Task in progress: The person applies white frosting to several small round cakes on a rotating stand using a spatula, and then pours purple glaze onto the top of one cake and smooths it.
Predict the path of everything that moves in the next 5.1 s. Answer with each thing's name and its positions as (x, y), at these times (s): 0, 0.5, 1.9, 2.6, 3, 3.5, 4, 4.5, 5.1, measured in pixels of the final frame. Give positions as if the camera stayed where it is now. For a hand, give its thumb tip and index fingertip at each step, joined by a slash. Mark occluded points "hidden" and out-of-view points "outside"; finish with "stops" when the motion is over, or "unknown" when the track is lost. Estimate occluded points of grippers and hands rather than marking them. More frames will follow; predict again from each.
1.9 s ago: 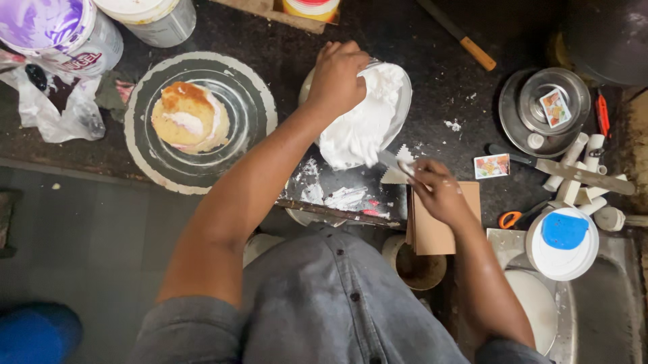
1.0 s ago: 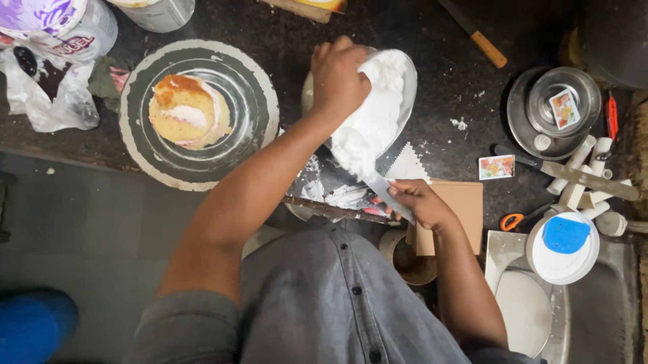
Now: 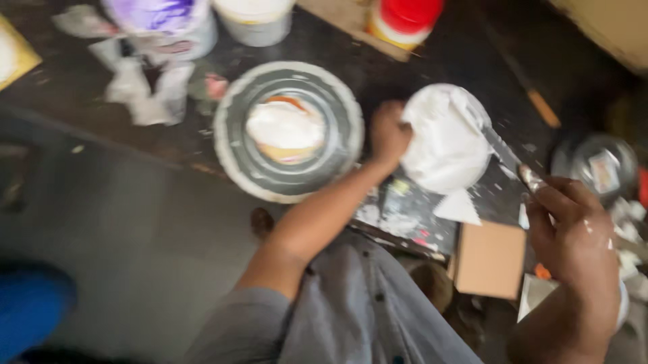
metal icing spatula: (509, 160) (441, 208) (400, 117) (368, 107) (370, 125) (367, 145) (377, 142) (377, 142) (370, 143)
metal pot of white frosting: (443, 139) (436, 148) (463, 115) stops
round grey cake turntable: (289, 131) (289, 131) (314, 126) (313, 130) (313, 127) (311, 126) (317, 124) stops
small round cake: (287, 128) (287, 128) (287, 128) (316, 119) (318, 119) (317, 120) (326, 116) stops
left hand: (403, 124)/(403, 109) (437, 129)/(450, 118) (245, 145)/(251, 135) (262, 160)/(255, 149) (255, 164)/(258, 161) (235, 158)/(274, 160) (218, 161)/(267, 153) (239, 162)/(285, 163) (232, 160)/(283, 159)
right hand: (527, 202)/(527, 196) (458, 220)/(453, 225) (415, 163)/(421, 160) (361, 138)/(358, 117) (393, 161)/(397, 150) (391, 174)/(386, 155) (406, 172)/(404, 159) (399, 170)/(401, 162) (394, 175)/(392, 156)

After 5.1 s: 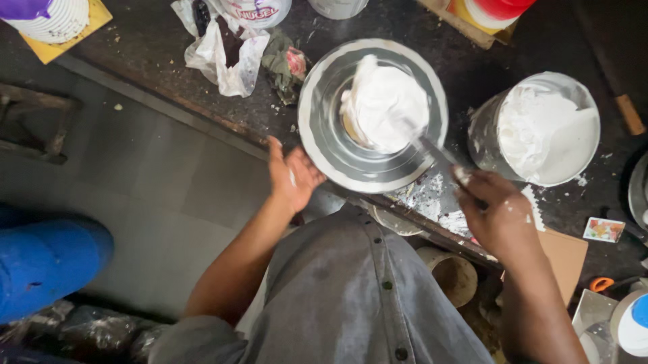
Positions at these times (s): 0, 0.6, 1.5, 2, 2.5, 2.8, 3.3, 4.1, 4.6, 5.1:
metal icing spatula: (435, 152) (446, 151) (445, 144) (414, 143) (411, 148) (409, 150) (413, 150) (416, 148) stops
small round cake: (385, 108) (385, 106) (380, 104) (376, 100) (373, 104) stops
left hand: (276, 141)/(326, 147) (266, 109)/(304, 115) (354, 48)/(337, 64) (321, 172)/(328, 172) (265, 137)/(268, 132) (275, 118)/(277, 115) (283, 155)/(289, 152) (339, 204)/(343, 201) (313, 175)/(317, 169) (324, 183)/(327, 176)
right hand: (457, 191)/(458, 169) (468, 188)/(468, 170) (464, 181)/(468, 166) (446, 181)/(451, 177) (441, 182)/(443, 175) (441, 184)/(443, 179) (441, 183)/(446, 178) (445, 182)/(448, 177) (445, 185)/(449, 177) (446, 184)/(449, 168)

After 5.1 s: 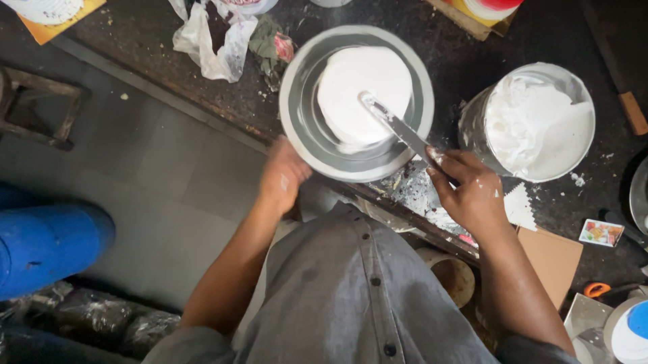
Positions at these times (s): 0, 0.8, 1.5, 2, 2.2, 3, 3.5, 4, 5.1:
metal icing spatula: (407, 134) (480, 117) (549, 171) (543, 175) (552, 185) (358, 141) (344, 134) (335, 117) (356, 58)
round grey cake turntable: (356, 103) (353, 107) (361, 117) (363, 121) (360, 120) (370, 115) (372, 117) stops
small round cake: (364, 95) (361, 95) (359, 110) (359, 110) (359, 110) (393, 101) (393, 110) (388, 107) (396, 119)
left hand: (313, 169)/(316, 163) (309, 169)/(313, 164) (310, 171)/(312, 165) (310, 168)/(312, 164) (306, 164)/(307, 156) (322, 163)/(327, 152) (327, 166)/(332, 151) (329, 166)/(333, 153) (326, 172)/(330, 156)
right hand: (432, 170)/(436, 155) (523, 181)/(515, 173) (567, 183)/(557, 167) (552, 184)/(537, 168) (557, 192)/(543, 174) (404, 154)/(397, 147) (385, 146)/(381, 145) (380, 130)/(375, 126) (400, 81)/(391, 66)

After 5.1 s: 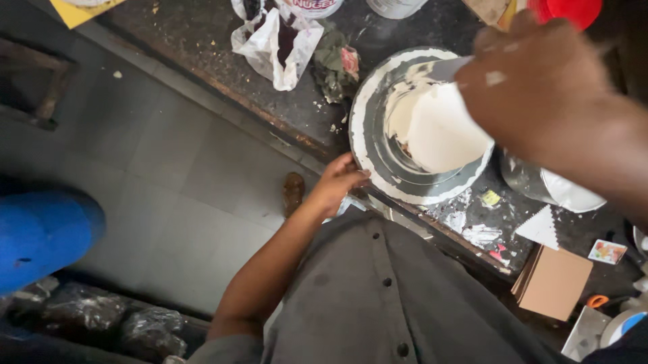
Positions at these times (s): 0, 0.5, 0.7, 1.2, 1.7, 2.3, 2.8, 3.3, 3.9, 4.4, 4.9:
metal icing spatula: (451, 69) (641, 179) (608, 191) (582, 196) (610, 201) (489, 152) (413, 127) (415, 117) (415, 141) (439, 63) (422, 126)
round grey cake turntable: (422, 125) (394, 125) (393, 125) (400, 130) (409, 136) (418, 134) (421, 123) (422, 124) (419, 130) stops
small round cake: (440, 125) (406, 124) (406, 124) (406, 124) (406, 124) (433, 127) (434, 122) (437, 124) (435, 127) (446, 133) (441, 131)
left hand: (367, 175)/(370, 158) (331, 173)/(328, 159) (333, 170)/(333, 159) (343, 178)/(343, 169) (348, 173)/(349, 161) (353, 170)/(355, 159) (361, 162)/(366, 152) (371, 173)/(377, 158) (365, 169)/(364, 148) (378, 196)/(385, 182) (376, 174)/(381, 164)
right hand: (501, 101)/(490, 83) outside (636, 212)/(624, 210) (590, 196)/(577, 198) (617, 213)/(606, 204) (525, 188)/(522, 190) (466, 146)/(462, 136) (467, 146)/(449, 125) (479, 152)/(455, 135) (476, 84)/(473, 77) (472, 126)/(470, 122)

